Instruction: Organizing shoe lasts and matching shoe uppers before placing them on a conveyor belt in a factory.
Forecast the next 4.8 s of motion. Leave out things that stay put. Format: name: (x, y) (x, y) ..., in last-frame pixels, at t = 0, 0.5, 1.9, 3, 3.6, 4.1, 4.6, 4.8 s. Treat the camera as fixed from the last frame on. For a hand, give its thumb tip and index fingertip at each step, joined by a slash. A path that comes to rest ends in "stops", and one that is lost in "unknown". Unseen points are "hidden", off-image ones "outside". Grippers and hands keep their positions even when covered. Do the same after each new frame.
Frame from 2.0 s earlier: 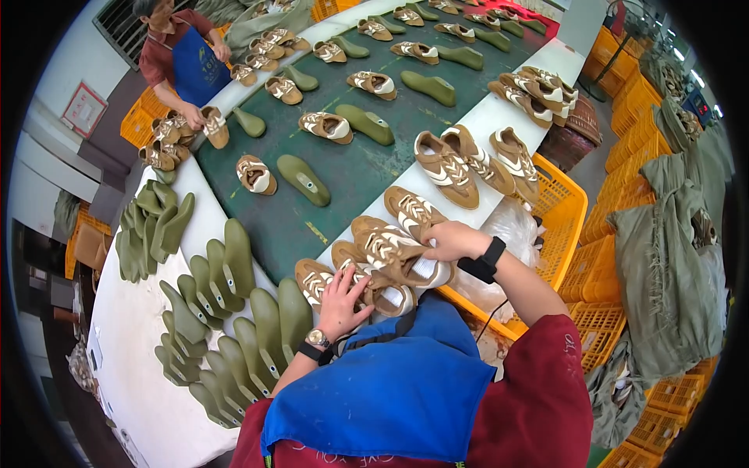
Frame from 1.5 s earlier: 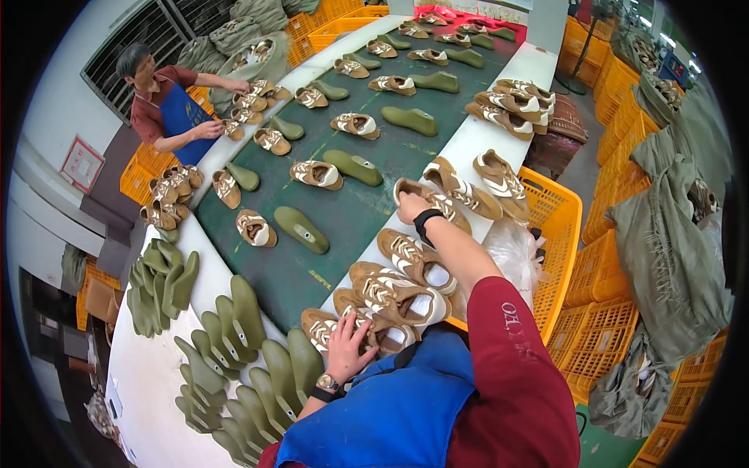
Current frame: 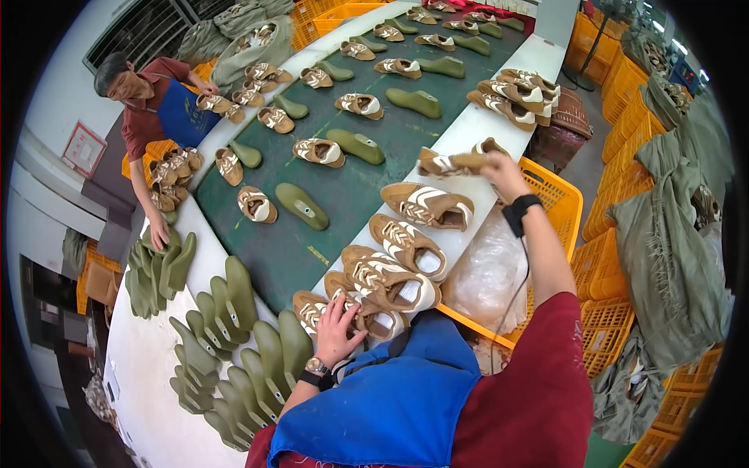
brown and white shoe upper: (389, 278) (389, 278) (223, 335) (235, 352) (245, 343) (247, 348) (296, 295) (297, 293)
green shoe last: (241, 292) (241, 292) (241, 292) (241, 292) (241, 292) (241, 292) (246, 284) (264, 272)
left hand: (364, 333)/(357, 305) (364, 335)/(357, 308) (281, 341)/(253, 323) (245, 350)/(238, 341) (275, 353)/(275, 348) (263, 338)/(261, 329) (260, 300)/(249, 284) (273, 276)/(266, 267)
right hand: (483, 169)/(485, 165) (449, 155)/(450, 129) (265, 317)/(262, 330) (282, 347)/(269, 354) (288, 317)/(269, 303) (298, 360)/(289, 345) (349, 295)/(353, 281) (351, 298)/(357, 285)

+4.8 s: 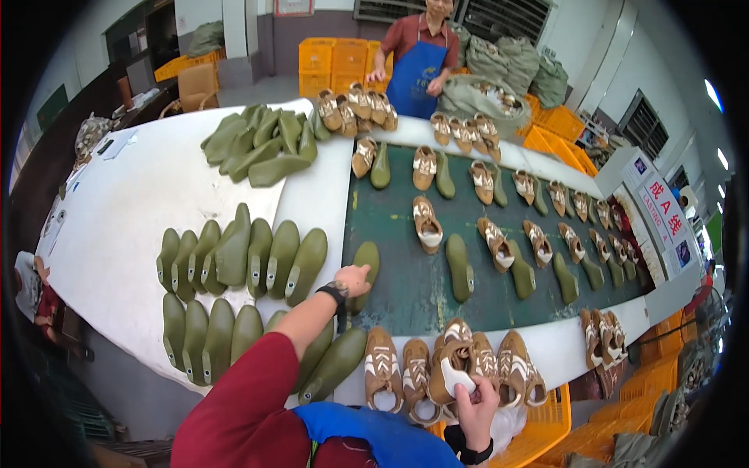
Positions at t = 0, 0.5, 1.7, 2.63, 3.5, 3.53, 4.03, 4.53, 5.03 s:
brown and white shoe upper: (453, 363) (451, 355) (373, 246) (381, 227) stops
green shoe last: (363, 274) (377, 275) (376, 288) stops
bunch of brown shoe uppers: (356, 110) (356, 110) (356, 110) (356, 110) (356, 110) (356, 110) (356, 110) (356, 110) (303, 201)
brown and white shoe upper: hidden hidden hidden hidden hidden hidden (276, 179) (276, 179) (292, 184)
left hand: (366, 284)/(366, 271) (385, 295)/(381, 281) (315, 398)/(308, 368) (312, 389)/(305, 360) (239, 341)/(219, 304) (236, 332)/(217, 295) (270, 344)/(268, 312) (234, 189)/(220, 187) (263, 177)/(274, 193)
right hand: (456, 388)/(466, 382) (449, 386)/(460, 378) (369, 259)/(374, 250) (498, 405)/(483, 379) (348, 374)/(341, 356) (344, 365)/(337, 347) (311, 388)/(304, 370) (353, 236)/(357, 236) (332, 190)/(357, 205)

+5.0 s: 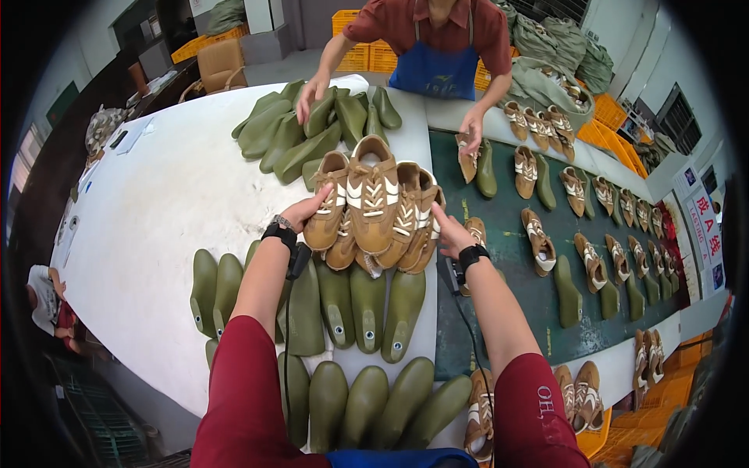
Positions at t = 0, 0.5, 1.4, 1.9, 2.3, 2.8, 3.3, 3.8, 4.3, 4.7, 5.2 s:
bunch of brown shoe uppers: (373, 207) (413, 192) outside outside outside (620, 409) (604, 414) (589, 408) (583, 435) (579, 439) (573, 441)
brown and white shoe upper: (372, 194) (435, 191) outside outside outside (633, 391) (610, 396) (600, 387) (616, 391) (616, 397) (615, 405)
left hand: (331, 184)/(343, 202) (380, 193)/(380, 171) outside outside outside (581, 413)/(601, 388) (551, 420)/(580, 409) (568, 408)/(575, 405) (573, 411)/(590, 406) (573, 425)/(593, 405) (536, 449)/(565, 421)
right hand: (428, 206)/(447, 218) (460, 211)/(457, 189) outside outside outside (629, 402)/(632, 390) (610, 406)/(608, 397) (610, 386)/(606, 380) (610, 401)/(617, 377) (623, 407)/(619, 393) (627, 411)/(625, 400)

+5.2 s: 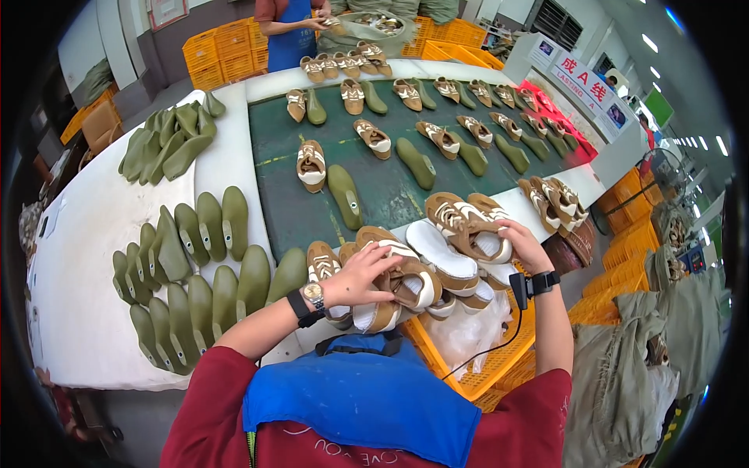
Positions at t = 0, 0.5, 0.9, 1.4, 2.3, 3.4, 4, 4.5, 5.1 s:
bunch of brown shoe uppers: (421, 275) (442, 257) stops
brown and white shoe upper: (468, 228) (378, 226) (322, 267) (326, 272) (333, 262) (388, 260) (371, 228) (295, 239) (271, 300)
green shoe last: (287, 276) (287, 276) (287, 276) (287, 276) (287, 276) (278, 217) (273, 203) (287, 196) (287, 196)
left hand: (388, 299)/(400, 258) (357, 277)/(339, 225) (309, 275)/(306, 261) (296, 262)/(300, 253) (309, 275)/(327, 266) (277, 228)/(269, 210) (296, 234)/(287, 207) (295, 267)/(304, 255) (296, 341)/(264, 303)
right hand: (501, 233)/(493, 225) (391, 299)/(407, 262) (330, 281)/(332, 257) (325, 300)/(319, 299) (364, 273)/(371, 261) (408, 303)/(419, 288) (375, 296)/(388, 279) (317, 329)/(314, 301) (297, 334)/(296, 319)

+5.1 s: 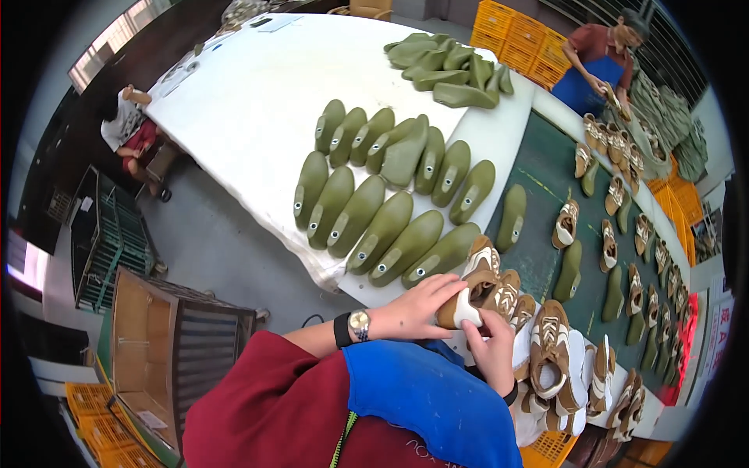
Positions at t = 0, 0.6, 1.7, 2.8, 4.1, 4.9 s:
brown and white shoe upper: (472, 284) (422, 230) (516, 258) (516, 174) (526, 179) (526, 179)
left hand: (451, 328)/(465, 280) (401, 270)/(393, 239) (494, 263)/(493, 249) (504, 193)/(501, 181) (389, 275)/(393, 240) (395, 268)/(385, 233)
right hand: (463, 326)/(472, 316) (456, 369)/(458, 361) (451, 434)/(471, 404) (430, 437)/(455, 411) (470, 333)/(475, 304) (421, 277)/(427, 246)

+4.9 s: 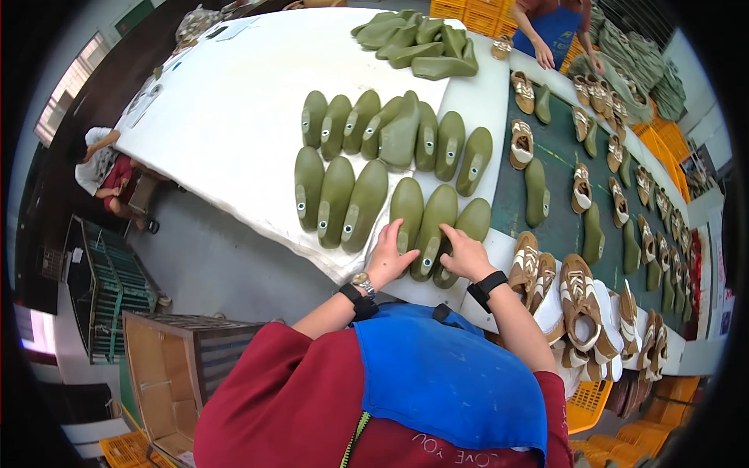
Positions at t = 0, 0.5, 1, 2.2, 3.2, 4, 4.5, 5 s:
green shoe last: (399, 131) (399, 131) (405, 129) (413, 131) stops
left hand: (417, 254)/(400, 219) (420, 211)/(413, 185) (442, 148)/(422, 127) (407, 137)/(399, 120) (388, 132)/(380, 110) (338, 180)/(330, 155) (306, 190)/(290, 179) (305, 191)/(294, 182)
right hand: (445, 257)/(444, 225) (447, 262)/(446, 230) (444, 267)/(449, 239) (443, 264)/(447, 247) (439, 263)/(444, 249) (439, 259)/(444, 229) stops

